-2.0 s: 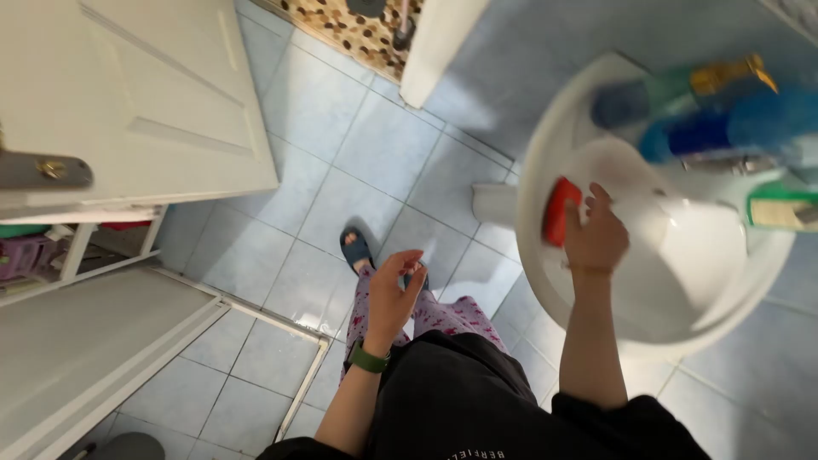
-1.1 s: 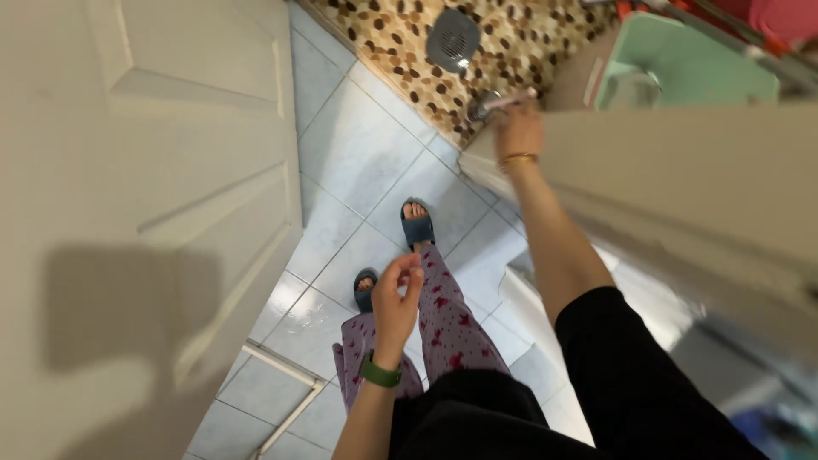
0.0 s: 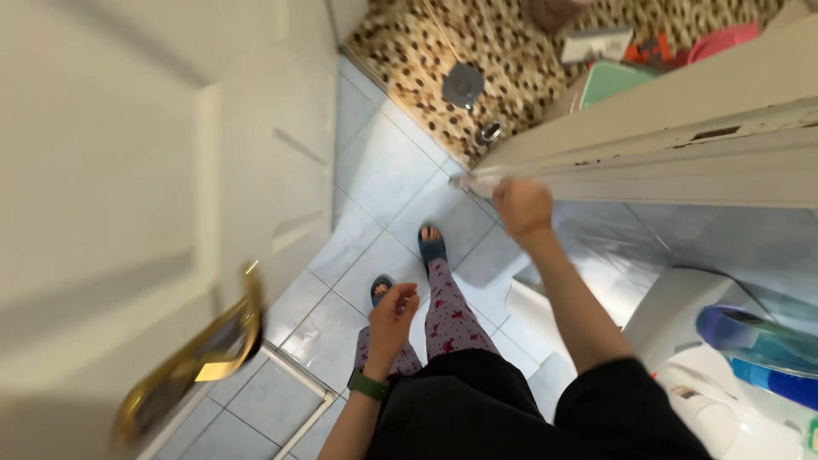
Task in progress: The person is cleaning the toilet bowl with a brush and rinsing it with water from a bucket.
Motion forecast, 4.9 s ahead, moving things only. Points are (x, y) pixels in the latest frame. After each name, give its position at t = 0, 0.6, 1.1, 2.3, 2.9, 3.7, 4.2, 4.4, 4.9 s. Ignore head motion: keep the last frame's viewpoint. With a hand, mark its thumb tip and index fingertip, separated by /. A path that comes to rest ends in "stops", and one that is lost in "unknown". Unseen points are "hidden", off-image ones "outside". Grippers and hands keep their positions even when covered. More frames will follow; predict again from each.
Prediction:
pink-handled toilet brush with dark head: (481, 187) (333, 419) outside outside outside outside outside outside outside
left hand: (415, 297)/(413, 287) (353, 366)/(367, 356) outside outside outside outside outside outside outside
right hand: (499, 188)/(506, 195) (361, 454)/(357, 440) outside outside outside outside outside outside outside

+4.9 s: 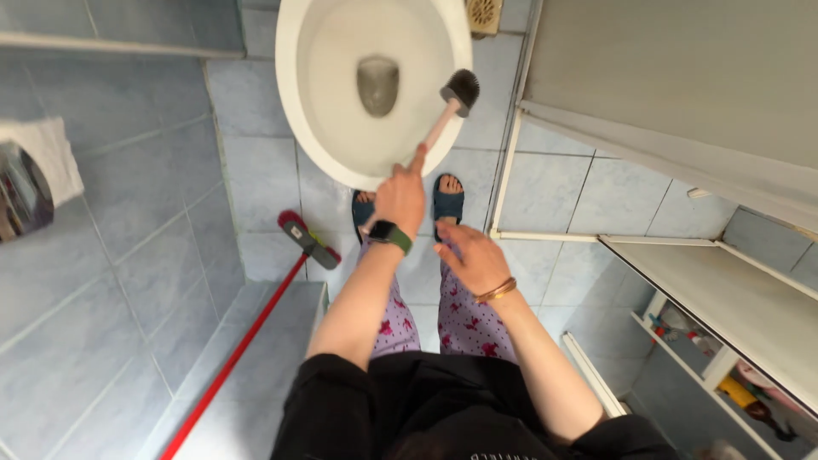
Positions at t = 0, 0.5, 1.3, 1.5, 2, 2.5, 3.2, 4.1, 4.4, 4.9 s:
pink-handled toilet brush with dark head: (438, 126) (386, 163) (306, 88) (356, 176) (339, 176) (272, 141) (313, 48) (305, 46) (342, 111) (338, 70)
left hand: (412, 177)/(418, 143) (357, 190)/(366, 172) (303, 116)/(298, 108) (334, 199)/(338, 187) (318, 206)/(315, 191) (283, 195)/(263, 166) (309, 103)/(293, 53) (294, 115)/(290, 67) (347, 135)/(354, 142) (352, 99)/(353, 98)
right hand: (437, 246)/(439, 224) (429, 250)/(431, 228) (435, 246)/(438, 222) (437, 244)/(439, 219) (431, 243)/(432, 220) (393, 255)/(393, 233) (373, 247)/(375, 224) (426, 233)/(428, 210) (436, 228)/(438, 205) (455, 214)/(455, 189)

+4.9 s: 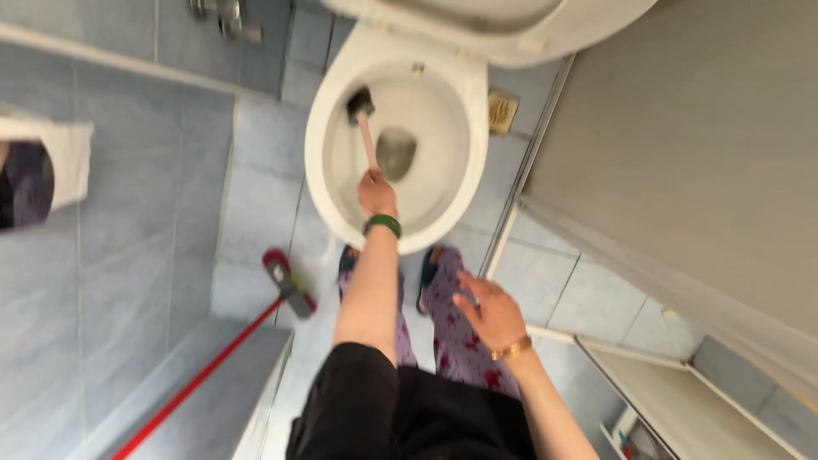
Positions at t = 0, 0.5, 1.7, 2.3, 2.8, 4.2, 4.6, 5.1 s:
pink-handled toilet brush with dark head: (368, 141) (391, 126) (354, 208) (360, 212) (406, 162) (333, 183) (371, 210) (386, 122)
left hand: (374, 167)/(375, 167) (397, 149)/(402, 156) (340, 212)/(369, 201) (360, 233)/(366, 207) (394, 178)/(385, 182) (322, 193)/(318, 195) (363, 239)/(356, 224) (399, 144)/(399, 152)
right hand: (455, 297)/(458, 273) (454, 293)/(458, 270) (462, 303)/(466, 281) (467, 308)/(472, 287) (459, 311)/(463, 289) (470, 294)/(471, 272) (478, 302)/(480, 280) (476, 292)/(477, 270)

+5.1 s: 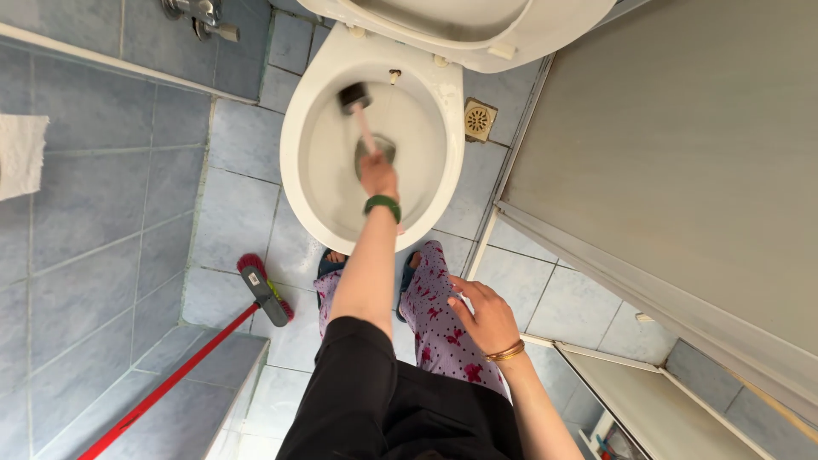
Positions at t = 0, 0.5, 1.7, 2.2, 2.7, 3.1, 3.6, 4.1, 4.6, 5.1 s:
pink-handled toilet brush with dark head: (364, 129) (355, 131) (404, 152) (385, 177) (369, 177) (369, 166) (373, 170) (365, 169) (362, 169) (370, 178)
left hand: (378, 151)/(378, 160) (363, 147)/(370, 154) (394, 175)/(387, 181) (368, 189)/(367, 190) (368, 189)/(375, 195) (372, 174)/(381, 178) (371, 175)/(383, 176) (365, 173)/(375, 176) (362, 173)/(372, 178) (363, 193)/(360, 199)
right hand: (450, 299)/(452, 278) (460, 291)/(463, 270) (460, 301)/(462, 280) (452, 299)/(454, 277) (452, 296)/(454, 275) (456, 279)/(461, 258) (451, 283)/(455, 264) (461, 285)/(465, 265) (456, 285)/(460, 265) (458, 318)/(461, 295)

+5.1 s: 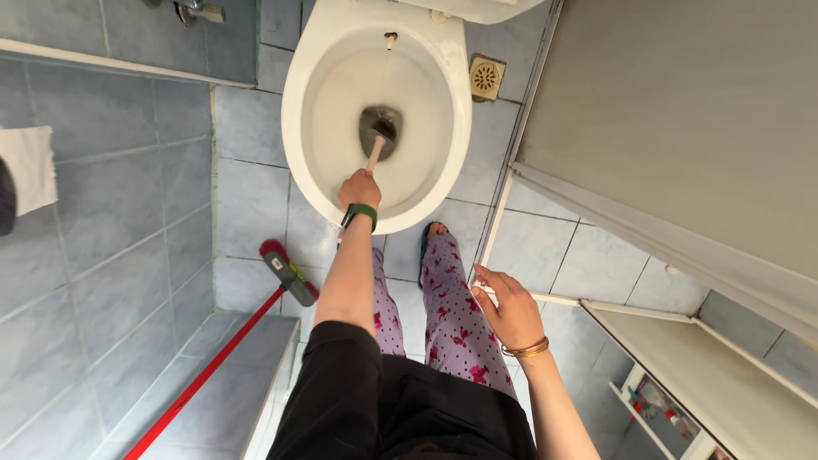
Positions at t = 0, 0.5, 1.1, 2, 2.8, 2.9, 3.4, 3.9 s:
pink-handled toilet brush with dark head: (374, 156) (372, 147) (378, 152) (375, 136) (370, 169) (369, 165) (359, 131) (371, 121)
left hand: (369, 172)/(367, 179) (368, 168)/(366, 160) (371, 171)/(371, 159) (375, 142)/(383, 142) (356, 197)/(360, 176) (355, 191)/(359, 172) (343, 155)/(336, 147) (358, 137)/(354, 128)
right hand: (474, 291)/(475, 267) (481, 288)/(482, 266) (467, 272)/(469, 250) (479, 262)/(482, 243) (473, 290)/(474, 267) (465, 284)/(467, 260) (421, 251)/(425, 216) (411, 246)/(418, 211)

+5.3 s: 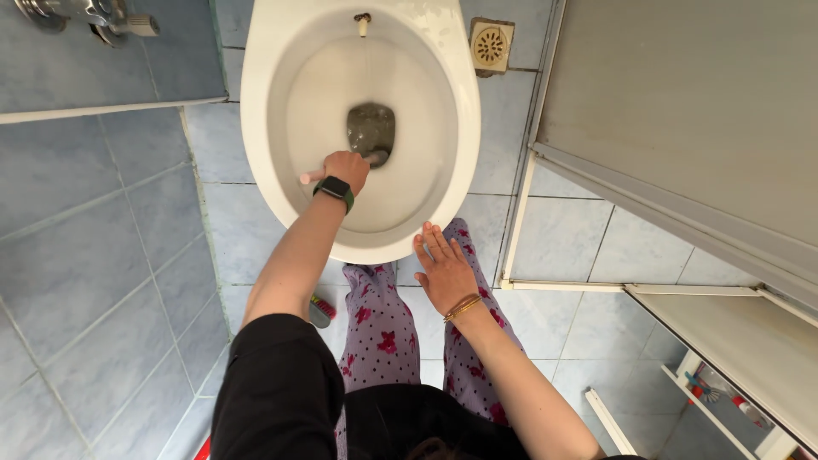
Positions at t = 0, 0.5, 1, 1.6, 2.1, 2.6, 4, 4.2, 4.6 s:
pink-handled toilet brush with dark head: (364, 161) (350, 157) (349, 133) (344, 132) (369, 137) (345, 129) (335, 156) (354, 133) (357, 145)
left hand: (346, 175)/(349, 173) (371, 152)/(371, 149) (366, 154)/(363, 153) (366, 136)/(362, 137) (354, 149)/(354, 152) (367, 141)/(360, 146) (354, 160)/(351, 164) (352, 146)/(352, 151) (353, 148)/(353, 153)

